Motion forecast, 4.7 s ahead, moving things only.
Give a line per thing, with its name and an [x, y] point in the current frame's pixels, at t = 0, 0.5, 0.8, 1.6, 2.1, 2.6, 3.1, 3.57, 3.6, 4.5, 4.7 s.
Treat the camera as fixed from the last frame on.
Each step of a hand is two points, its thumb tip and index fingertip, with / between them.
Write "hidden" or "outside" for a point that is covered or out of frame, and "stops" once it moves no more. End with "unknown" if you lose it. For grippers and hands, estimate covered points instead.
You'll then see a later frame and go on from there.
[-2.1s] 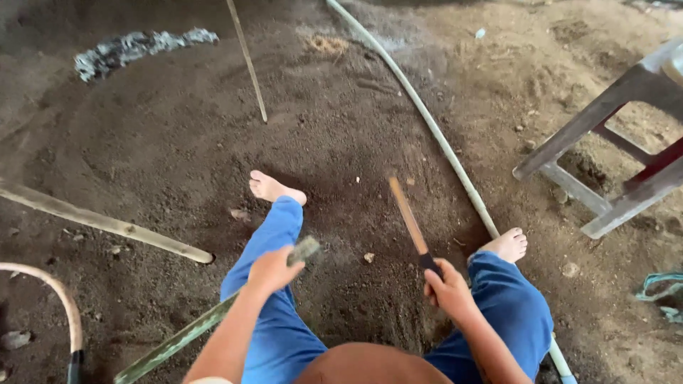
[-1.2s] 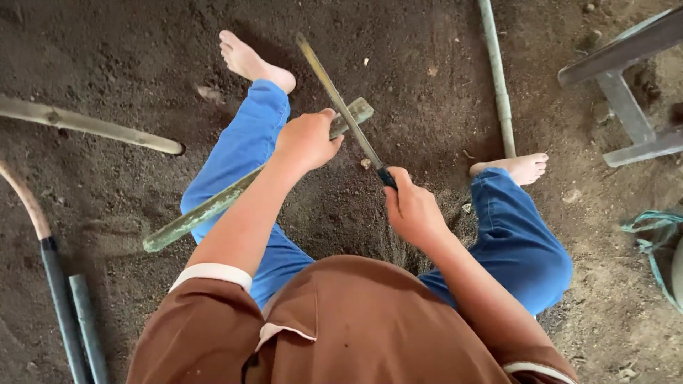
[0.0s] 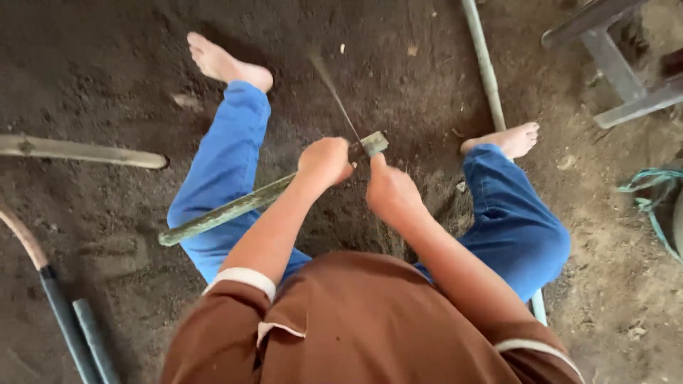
short mossy grey-green pipe: [272, 192] [236, 181] [233, 180] [238, 199] [248, 177] [247, 183] [258, 184] [260, 185] [260, 185] [270, 194] [271, 194]
hand saw with black handle: [347, 117] [339, 140] [338, 137] [331, 144] [347, 146] [394, 109] [389, 115] [380, 110] [380, 110] [377, 121] [379, 120]
left hand: [335, 161]/[331, 161] [313, 145]/[308, 146] [308, 142]/[305, 144] [312, 143]/[298, 137] [319, 144]/[314, 130] [312, 141]/[306, 135] [330, 147]/[320, 136] [329, 134]/[323, 134] [329, 134]/[323, 134] [344, 149]/[330, 133] [342, 151]/[332, 141]
right hand: [380, 182]/[379, 161] [376, 196]/[379, 181] [378, 198]/[381, 182] [379, 201]/[379, 184] [387, 211]/[383, 205] [426, 208]/[414, 195] [420, 207]/[409, 193] [414, 209]/[406, 194] [413, 209]/[406, 194] [404, 212]/[403, 196] [404, 212]/[403, 196]

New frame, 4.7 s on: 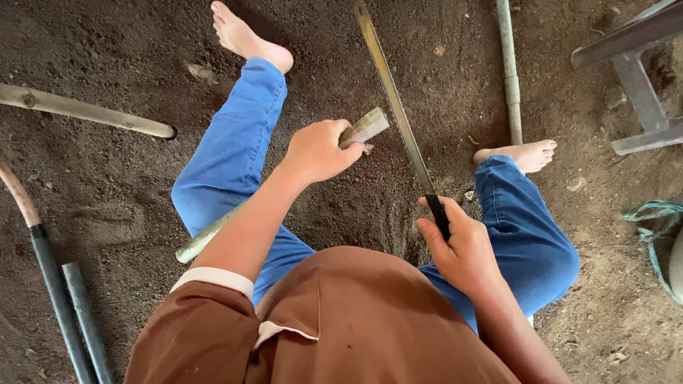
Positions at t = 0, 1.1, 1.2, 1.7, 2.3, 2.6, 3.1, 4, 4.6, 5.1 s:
hand saw with black handle: [402, 123] [372, 138] [372, 135] [368, 136] [366, 141] [368, 142] [370, 138] [382, 143] [383, 143] [382, 149]
left hand: [359, 150]/[348, 138] [361, 143]/[351, 131] [360, 144]/[350, 131] [360, 148]/[346, 141] [358, 149]/[347, 147] [357, 150]/[341, 135] [364, 147]/[352, 133] [366, 148]/[357, 139] [368, 161]/[361, 152] [368, 160]/[363, 152]
right hand: [418, 221]/[418, 204] [414, 213]/[411, 202] [414, 210]/[413, 199] [409, 210]/[410, 198] [406, 212]/[409, 199] [407, 215]/[409, 205] [407, 213]/[409, 202] [418, 222]/[418, 212] [411, 217]/[411, 220] [407, 208]/[409, 212]

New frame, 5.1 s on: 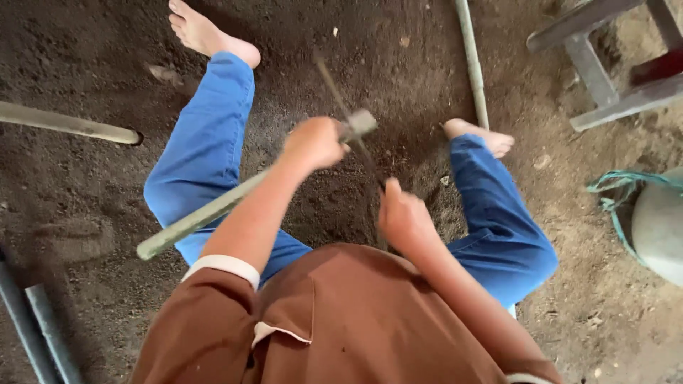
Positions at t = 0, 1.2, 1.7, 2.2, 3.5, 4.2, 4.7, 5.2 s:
short mossy grey-green pipe: [255, 185] [241, 190] [263, 196] [242, 185] [250, 188] [266, 195] [239, 172] [257, 176]
hand saw with black handle: [356, 138] [344, 150] [348, 123] [349, 142] [348, 128] [360, 116] [345, 123] [354, 108]
left hand: [343, 149]/[337, 142] [322, 139]/[311, 131] [340, 160]/[337, 154] [327, 151]/[322, 149] [335, 156]/[330, 150] [352, 170]/[348, 163] [334, 137]/[326, 134] [341, 141]/[343, 139]
right hand: [385, 195]/[388, 198] [379, 212]/[385, 213] [377, 194]/[383, 195] [381, 201]/[388, 203] [382, 189]/[382, 194] [383, 185]/[387, 188] [380, 190]/[386, 188] [375, 170]/[381, 170]

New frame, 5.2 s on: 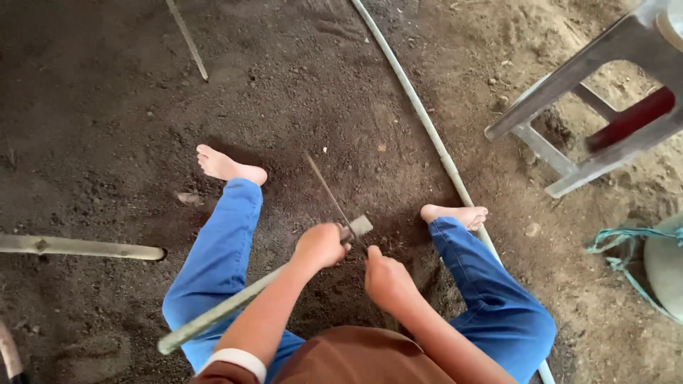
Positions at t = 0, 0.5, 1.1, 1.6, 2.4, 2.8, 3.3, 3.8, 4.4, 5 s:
short mossy grey-green pipe: [265, 284] [246, 276] [253, 275] [239, 277] [250, 289] [246, 286] [249, 284] [246, 275] [243, 285] [242, 289]
hand saw with black handle: [344, 215] [338, 222] [340, 223] [336, 226] [345, 221] [340, 229] [334, 230] stops
left hand: [337, 244]/[339, 242] [326, 229]/[328, 230] [325, 223]/[322, 223] [321, 239]/[319, 234] [328, 245]/[317, 238] [326, 240]/[316, 234] [326, 244]/[316, 234] [321, 241]/[314, 233] [316, 236]/[307, 225] [311, 235]/[306, 234]
right hand: [369, 266]/[375, 266] [370, 269]/[376, 268] [373, 270]/[381, 270] [366, 278]/[370, 272] [380, 278]/[376, 277] [377, 283]/[376, 277] [373, 285]/[372, 274] [376, 287]/[375, 280] stops

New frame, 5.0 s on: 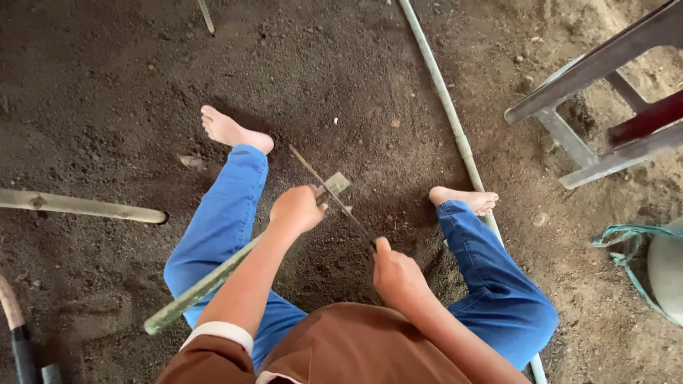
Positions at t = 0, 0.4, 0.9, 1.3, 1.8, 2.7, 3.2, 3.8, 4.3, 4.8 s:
short mossy grey-green pipe: [245, 254] [240, 239] [274, 241] [270, 241] [260, 247] [233, 239] [266, 227] [251, 245] [249, 249] [240, 244]
hand saw with black handle: [340, 206] [341, 200] [360, 187] [359, 191] [351, 197] [345, 215] [355, 181] [368, 167] [349, 202] [343, 211]
left hand: [318, 205]/[313, 204] [317, 196]/[312, 195] [348, 234]/[347, 227] [347, 231]/[341, 223] [326, 219]/[326, 215] [316, 211]/[308, 210] [342, 212]/[336, 206] [326, 204]/[315, 203] [327, 216]/[318, 206] [320, 210]/[313, 204]
right hand: [376, 259]/[381, 256] [374, 261]/[380, 257] [381, 247]/[384, 240] [379, 247]/[384, 239] [378, 255]/[380, 251] [378, 269]/[381, 263] [377, 241]/[383, 235] [394, 244]/[397, 231] [380, 261]/[380, 250] [375, 267]/[376, 259]

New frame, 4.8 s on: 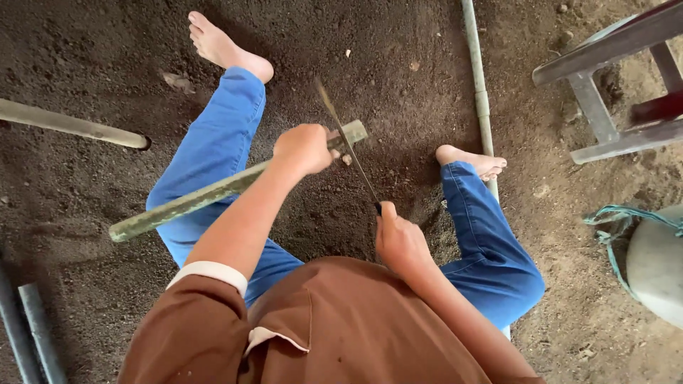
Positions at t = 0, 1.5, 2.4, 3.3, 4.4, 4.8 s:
short mossy grey-green pipe: [239, 181] [233, 173] [223, 172] [232, 156] [231, 167] [263, 180]
hand saw with black handle: [353, 157] [355, 160] [352, 160] [355, 149] [358, 147] [370, 137]
left hand: [328, 153]/[321, 145] [319, 153]/[317, 153] [319, 142]/[314, 137] [325, 141]/[321, 134] [320, 154]/[311, 147] [345, 168]/[343, 160]

